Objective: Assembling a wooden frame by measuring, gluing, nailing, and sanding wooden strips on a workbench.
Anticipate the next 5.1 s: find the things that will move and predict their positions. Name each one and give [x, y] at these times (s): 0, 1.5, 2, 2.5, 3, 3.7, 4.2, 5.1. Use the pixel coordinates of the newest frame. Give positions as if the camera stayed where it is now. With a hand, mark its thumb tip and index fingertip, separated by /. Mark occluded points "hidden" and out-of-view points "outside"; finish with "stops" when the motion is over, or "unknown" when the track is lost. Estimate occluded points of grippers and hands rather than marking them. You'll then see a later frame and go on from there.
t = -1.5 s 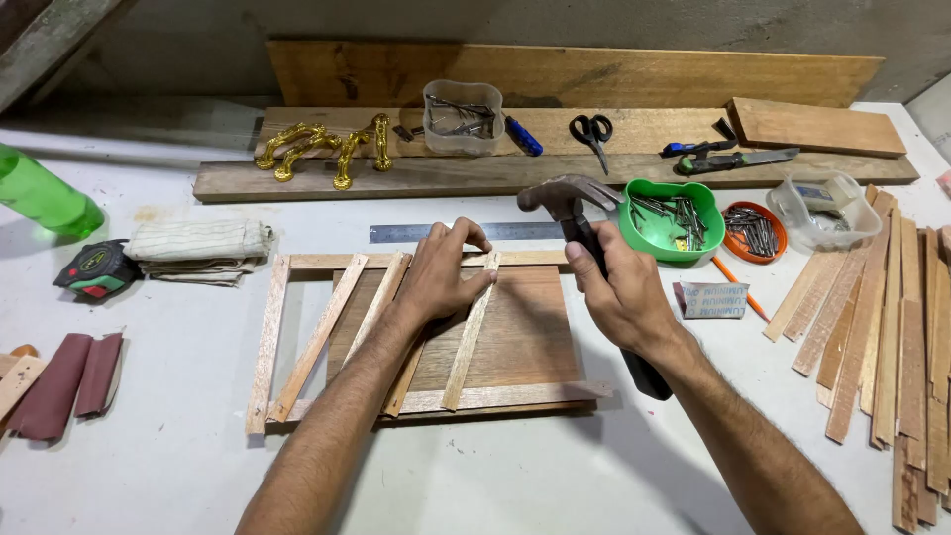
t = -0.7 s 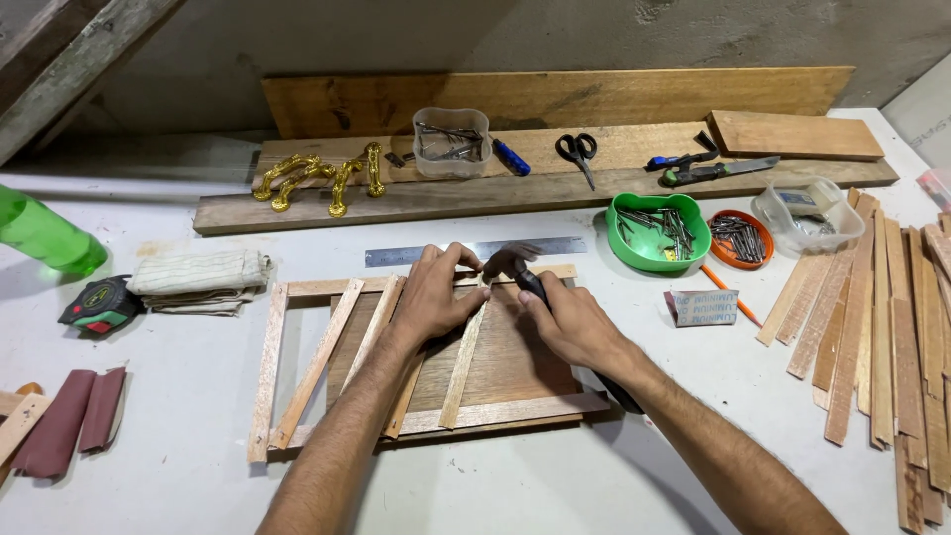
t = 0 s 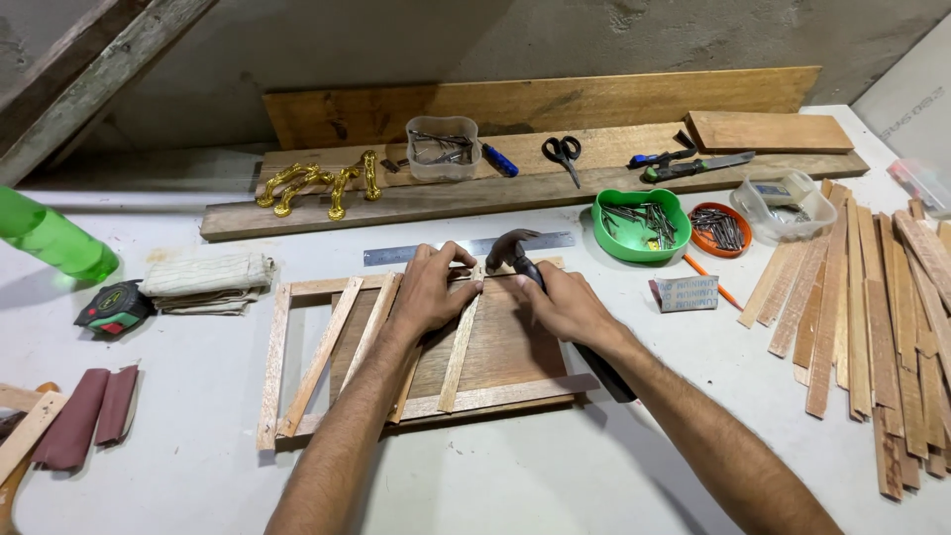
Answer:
claw hammer with black handle: [553, 302] [767, 399] [767, 408] stops
folded grey sandpaper piece: [687, 293] [687, 293] [685, 283] [672, 278] [511, 287] [353, 298] [387, 299] [415, 235]
left hand: [480, 286]/[469, 265] [696, 367]/[687, 328] [669, 287]/[649, 273] [655, 276]/[645, 272] [471, 290]/[462, 284] [321, 320]/[329, 318] [356, 316]/[361, 320] [374, 263]/[372, 259]
right hand: [522, 279]/[533, 294] [732, 401]/[749, 385] [719, 295]/[732, 290] [704, 278]/[702, 283] [538, 298]/[529, 279] [514, 316]/[539, 289] [540, 326]/[567, 301] [545, 298]/[559, 272]

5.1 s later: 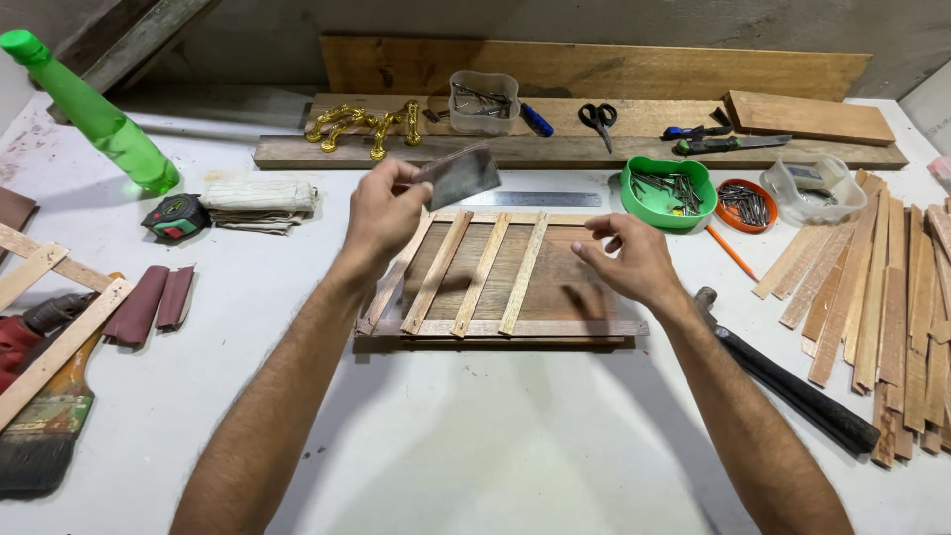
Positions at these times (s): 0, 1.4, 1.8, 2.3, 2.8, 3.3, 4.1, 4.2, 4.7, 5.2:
folded grey sandpaper piece: [459, 175] [544, 257] [535, 284] [548, 247] [526, 313] [548, 249] [539, 314] [537, 305] [571, 227] [669, 211]
left hand: [419, 195]/[417, 191] [530, 278]/[541, 262] [509, 301]/[525, 293] [524, 254]/[533, 258] [502, 328]/[514, 326] [524, 256]/[540, 258] [509, 328]/[516, 328] [509, 317]/[518, 318] [558, 247]/[556, 236] [641, 200]/[629, 191]
right hand: [576, 248]/[592, 227] [569, 275]/[544, 258] [557, 331]/[536, 292] [586, 278]/[552, 253] [557, 348]/[534, 323] [583, 284]/[553, 255] [567, 353]/[543, 323] [577, 346]/[545, 313] [603, 243]/[582, 229] [700, 207]/[698, 206]

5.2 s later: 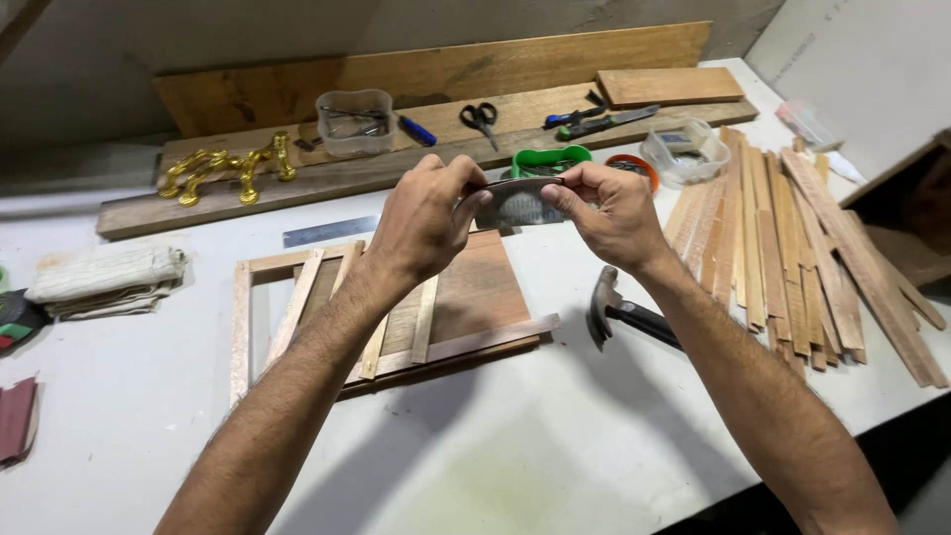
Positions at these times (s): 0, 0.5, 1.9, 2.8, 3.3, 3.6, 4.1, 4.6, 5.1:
folded grey sandpaper piece: [519, 202] [633, 232] [625, 245] stops
steel ruler: [364, 226] [364, 226] [364, 226] [395, 221] [398, 194] [417, 169] [559, 228] [528, 298] [515, 320]
left hand: [489, 197]/[476, 190] [618, 224]/[601, 219] [382, 206]/[368, 186] [353, 246]/[340, 232] [348, 220]/[333, 215] [360, 177]/[329, 180] [427, 230]/[407, 229] [386, 307]/[384, 294] [389, 333]/[386, 310]
right hand: [548, 192]/[549, 191] [668, 220]/[661, 220] [474, 218]/[477, 191] [465, 221]/[448, 197] [471, 188]/[472, 183] [501, 171]/[501, 160] [470, 260]/[446, 228] [500, 318]/[486, 291] [488, 344]/[478, 321]

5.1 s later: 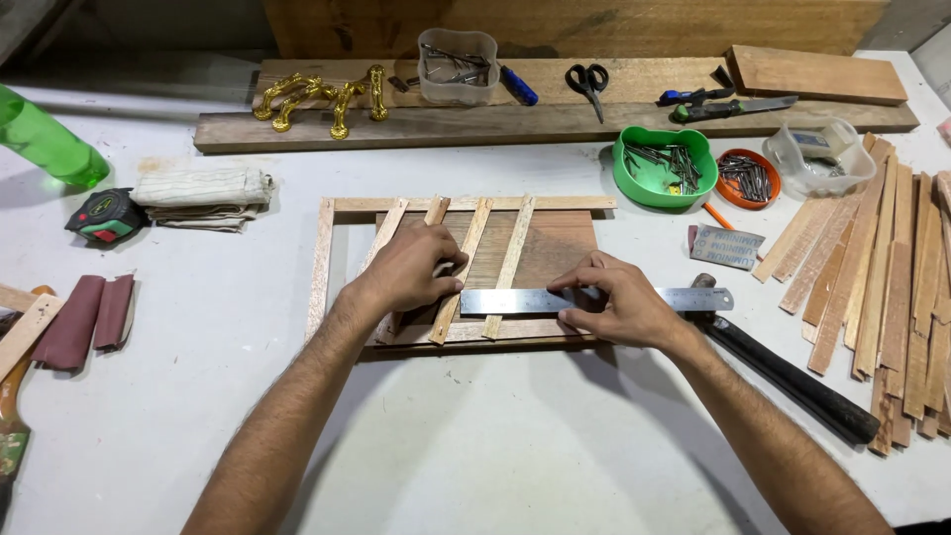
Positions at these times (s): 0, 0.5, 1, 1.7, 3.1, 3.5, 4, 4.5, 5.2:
steel ruler: [597, 300] [594, 322] [589, 326] [585, 328] [478, 132] [481, 139] stops
left hand: [462, 286]/[462, 262] [452, 325]/[461, 269] [452, 328]/[463, 269] [450, 327]/[460, 266] [426, 157]/[410, 133] [426, 164]/[401, 136] [454, 220]/[439, 188] [458, 345]/[453, 314] [461, 314]/[448, 289]
right hand: [561, 318]/[555, 292] [560, 341]/[550, 314] [553, 346]/[547, 320] [549, 347]/[547, 323] [510, 144]/[507, 115] [519, 146]/[503, 117] [540, 179]/[534, 154] [521, 355]/[521, 315] [519, 316]/[525, 286]

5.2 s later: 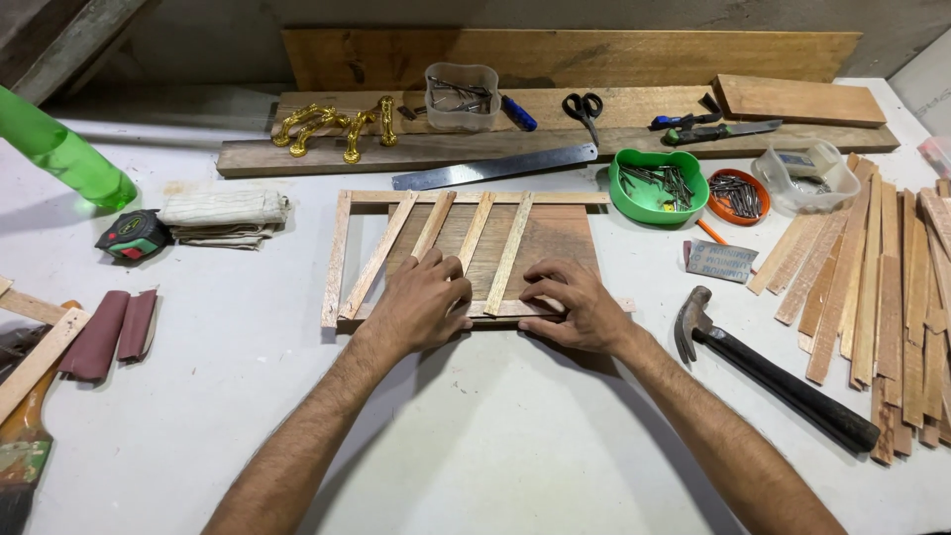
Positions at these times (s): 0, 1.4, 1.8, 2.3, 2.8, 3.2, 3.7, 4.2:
left hand: [468, 329]/[456, 306] [491, 316]/[488, 293] [541, 302]/[539, 277] [708, 291]/[717, 260] [732, 211]/[740, 193] [721, 198]/[730, 188] [740, 198]/[752, 186] [760, 202]/[773, 190]
right hand: [522, 330]/[528, 302] [525, 321]/[531, 302] [621, 341]/[623, 321] [802, 351]/[809, 342] [795, 219]/[798, 209] [754, 214]/[750, 212] [777, 196]/[778, 194] [780, 191]/[775, 187]

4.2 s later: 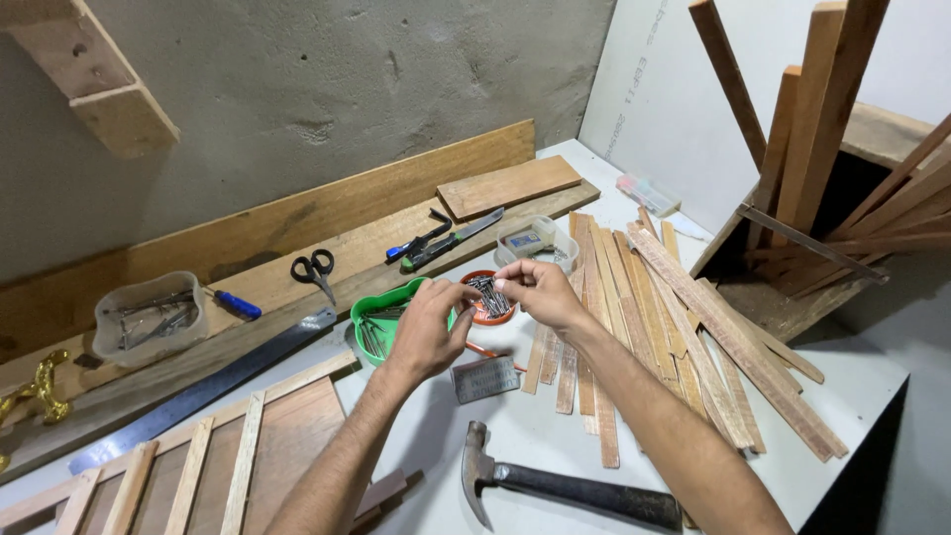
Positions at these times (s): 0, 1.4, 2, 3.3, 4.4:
claw hammer with black handle: [569, 489] [512, 466] [329, 509] [318, 534] outside
small metal nail: [490, 284] [328, 411] outside outside outside
left hand: [472, 314]/[476, 299] [328, 423]/[329, 408] outside outside outside
right hand: [498, 285]/[496, 280] [494, 487]/[488, 457] [266, 531]/[289, 509] outside/[282, 523] outside

